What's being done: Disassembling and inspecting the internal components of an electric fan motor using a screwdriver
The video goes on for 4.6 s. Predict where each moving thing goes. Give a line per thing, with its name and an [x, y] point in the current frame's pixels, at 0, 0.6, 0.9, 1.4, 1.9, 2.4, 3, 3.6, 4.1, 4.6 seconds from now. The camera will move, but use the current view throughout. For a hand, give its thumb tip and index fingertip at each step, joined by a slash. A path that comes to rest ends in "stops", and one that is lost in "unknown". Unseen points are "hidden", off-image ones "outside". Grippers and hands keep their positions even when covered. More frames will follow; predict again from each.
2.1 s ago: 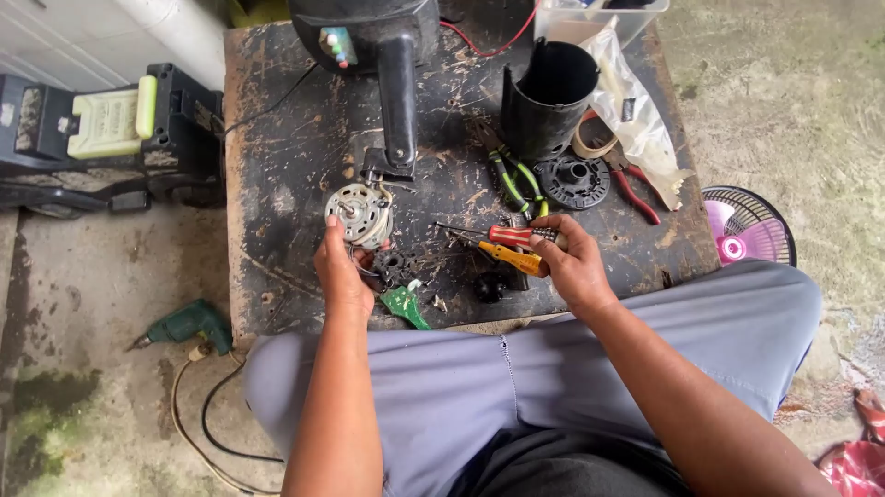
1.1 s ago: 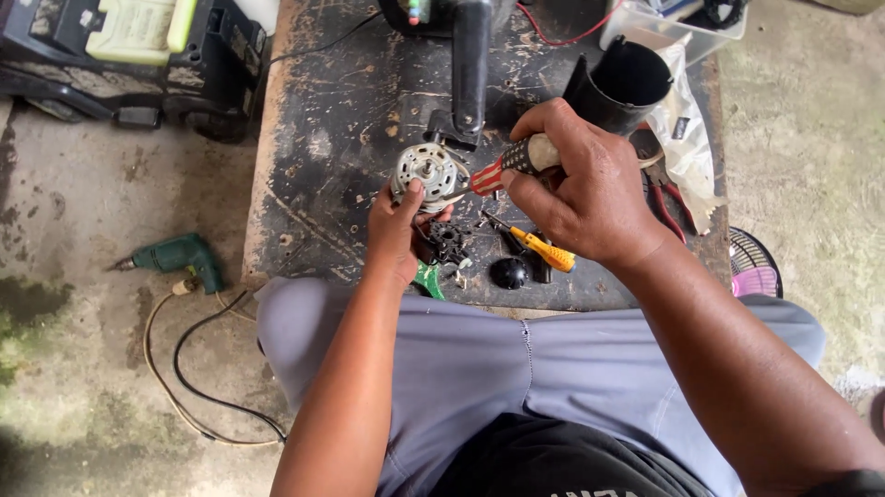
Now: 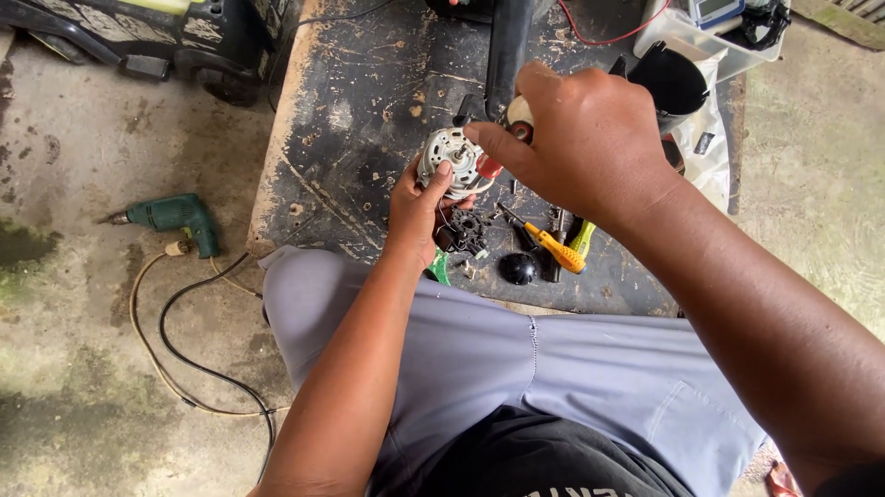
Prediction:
right hand: [483, 123]/[549, 118] [491, 131]/[507, 89] [500, 132]/[501, 114] [505, 156]/[491, 119] [541, 153]/[488, 124] [534, 149]/[494, 139] [505, 142]/[522, 102] [546, 162]/[507, 123] [551, 158]/[499, 118] [547, 154]/[507, 112]

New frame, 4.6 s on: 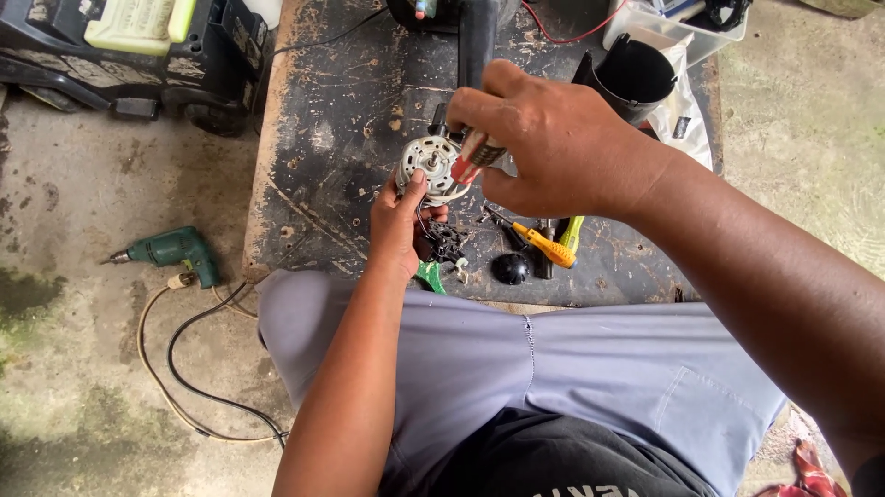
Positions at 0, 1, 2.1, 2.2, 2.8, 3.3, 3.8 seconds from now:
stars-and-stripes handled screwdriver: [473, 155] [561, 97] [529, 102] [528, 99] [478, 108] [487, 92] [481, 99]
right hand: [509, 159]/[467, 122] [577, 101]/[576, 64] [536, 102]/[546, 70] [530, 98]/[546, 66] [498, 105]/[473, 84] [512, 90]/[478, 85] [486, 107]/[486, 92]

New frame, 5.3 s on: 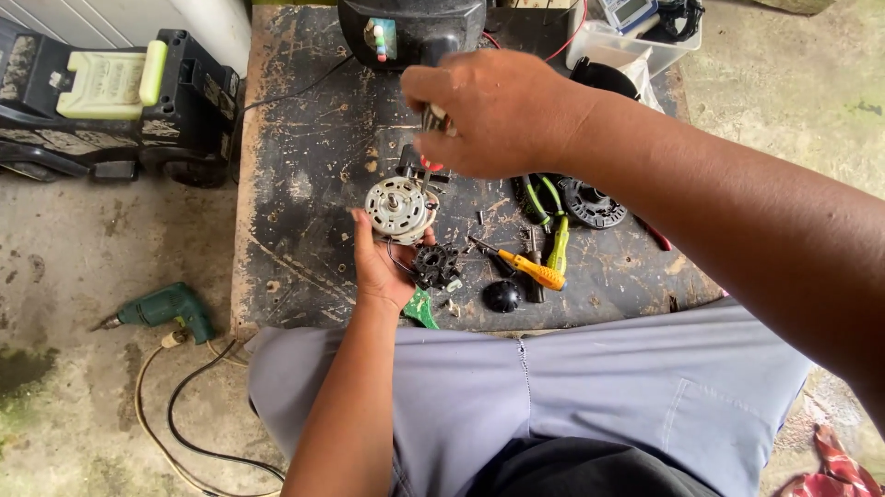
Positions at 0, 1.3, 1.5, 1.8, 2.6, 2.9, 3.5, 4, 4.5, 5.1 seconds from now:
stars-and-stripes handled screwdriver: [436, 135] [469, 159] [465, 155] [466, 160] [466, 156] [466, 149] [462, 161] [467, 155] [470, 159] [475, 155]
metal motor housing with rotor: [398, 214] [414, 221] stops
perforated metal motor end cover: [396, 204] [412, 213] [414, 213] stops
left hand: [352, 211]/[400, 198] [371, 209]/[404, 198] [372, 208]/[404, 198] stops
right hand: [431, 134]/[429, 108] [461, 150]/[475, 135] [456, 176]/[459, 128] [462, 141]/[475, 136] [496, 163]/[453, 138] [467, 156]/[469, 120] [480, 158]/[456, 144] [501, 156]/[463, 133] [509, 169]/[463, 139] [469, 156]/[476, 121]

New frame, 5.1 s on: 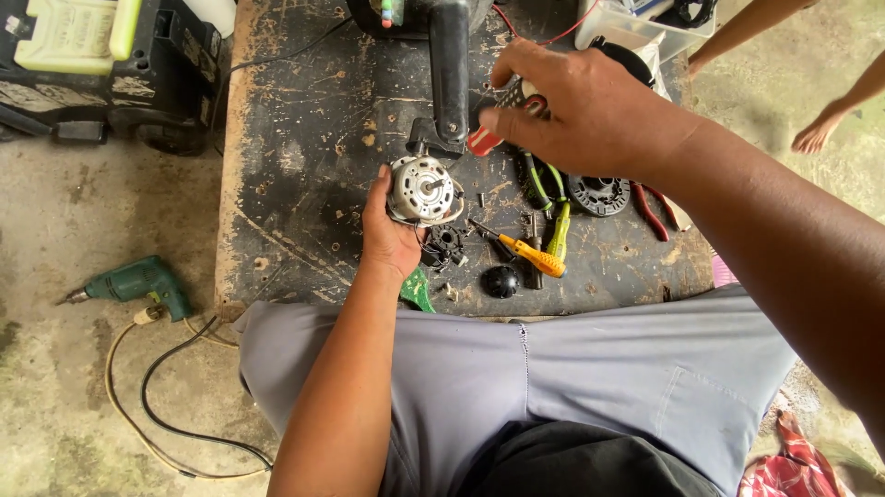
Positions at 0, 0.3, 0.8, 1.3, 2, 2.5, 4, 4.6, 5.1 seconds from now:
stars-and-stripes handled screwdriver: [501, 121] [504, 127] [526, 130] [577, 136] [551, 222] stops
perforated metal motor end cover: [425, 188] [424, 190] [425, 186] [425, 187] [445, 200] [451, 197] [461, 196] [467, 197] [482, 192]
left hand: [382, 175]/[408, 166] [380, 178]/[405, 165] [380, 173]/[411, 168] [381, 172]/[408, 168] [429, 178]/[418, 163] [444, 190]/[422, 158] stops
right hand: [492, 122]/[502, 84] [519, 122]/[510, 111] [515, 134]/[518, 114] [583, 141]/[576, 125] [553, 242]/[554, 212] [433, 235]/[450, 165] [453, 234]/[464, 169] [462, 232]/[473, 171] [475, 231]/[491, 169]

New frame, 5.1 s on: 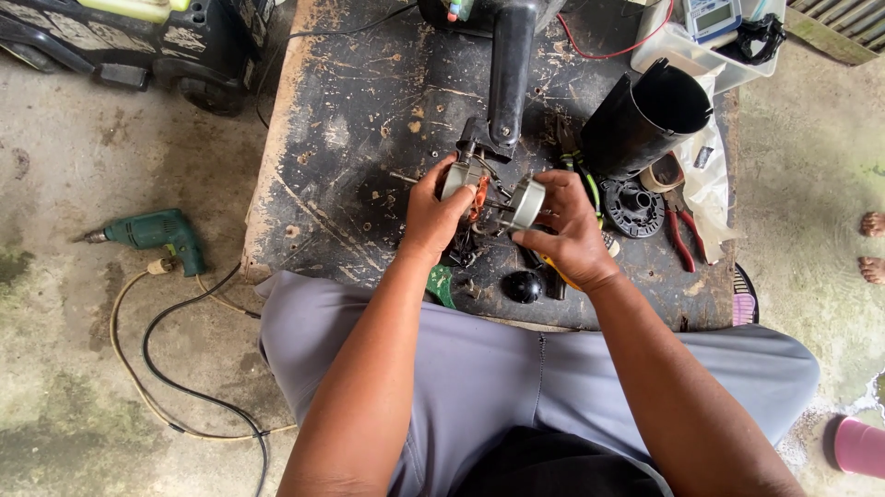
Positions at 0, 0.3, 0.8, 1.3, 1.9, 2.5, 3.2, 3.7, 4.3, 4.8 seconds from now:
metal motor housing with rotor: [460, 186] [452, 187] [448, 189] [453, 187] [461, 184] [460, 186] [462, 183] [454, 182] [434, 179] [431, 192]
perforated metal motor end cover: [524, 204] [540, 206] [517, 221] [509, 226] [501, 232] stops
copper-wound stator: [478, 195] [472, 196] [449, 185] [461, 184] [471, 181] [474, 182] [486, 187] [512, 188] [533, 185] [513, 183]
left hand: [480, 191]/[462, 158] [473, 186]/[458, 158] [422, 167]/[438, 170] [432, 168]/[441, 167] [448, 163]/[459, 161] [445, 160]/[455, 151] [469, 179]/[461, 151] [464, 177]/[457, 151] [418, 157]/[430, 157] [406, 169]/[425, 178]
right hand: [508, 242]/[533, 182] [537, 237]/[554, 182] [501, 240]/[522, 196] [482, 194]/[495, 196] [496, 171]/[505, 200] [477, 191]/[502, 174] [469, 222]/[483, 154] [505, 224]/[516, 152] [531, 225]/[544, 152] [517, 207]/[524, 153]

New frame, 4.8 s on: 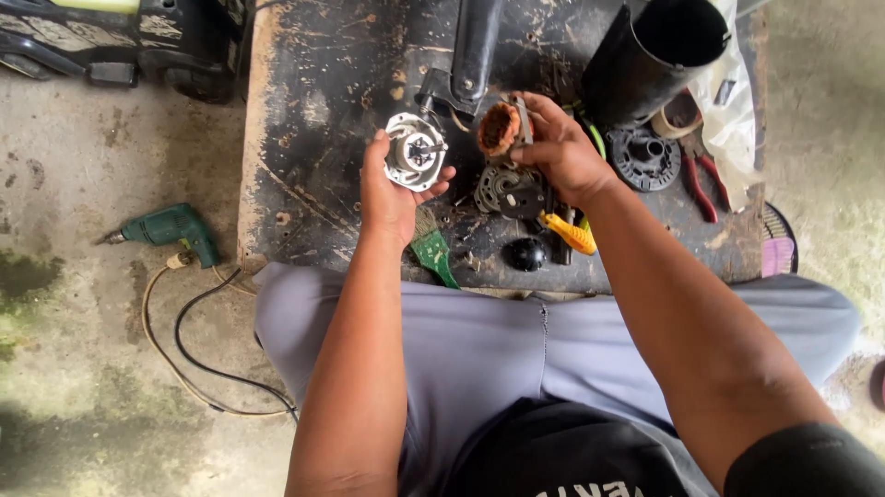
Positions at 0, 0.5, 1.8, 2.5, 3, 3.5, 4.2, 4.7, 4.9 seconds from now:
copper-wound stator: [503, 130] [503, 114] [501, 118] [512, 119] [524, 117] [512, 114] [515, 107] stops
left hand: [382, 129]/[407, 136] [380, 132]/[401, 137] [367, 138]/[407, 131] [368, 138]/[407, 131] [371, 140]/[409, 131] [381, 141]/[416, 135] [408, 136]/[419, 132] [403, 133]/[407, 125] [412, 133]/[413, 125]
right hand: [509, 157]/[514, 94] [519, 125]/[515, 88] [527, 117]/[519, 92] [537, 115]/[529, 100] [516, 133]/[543, 81] [508, 145]/[530, 74] [438, 159]/[449, 124] [420, 168]/[429, 135] [425, 171]/[436, 140]

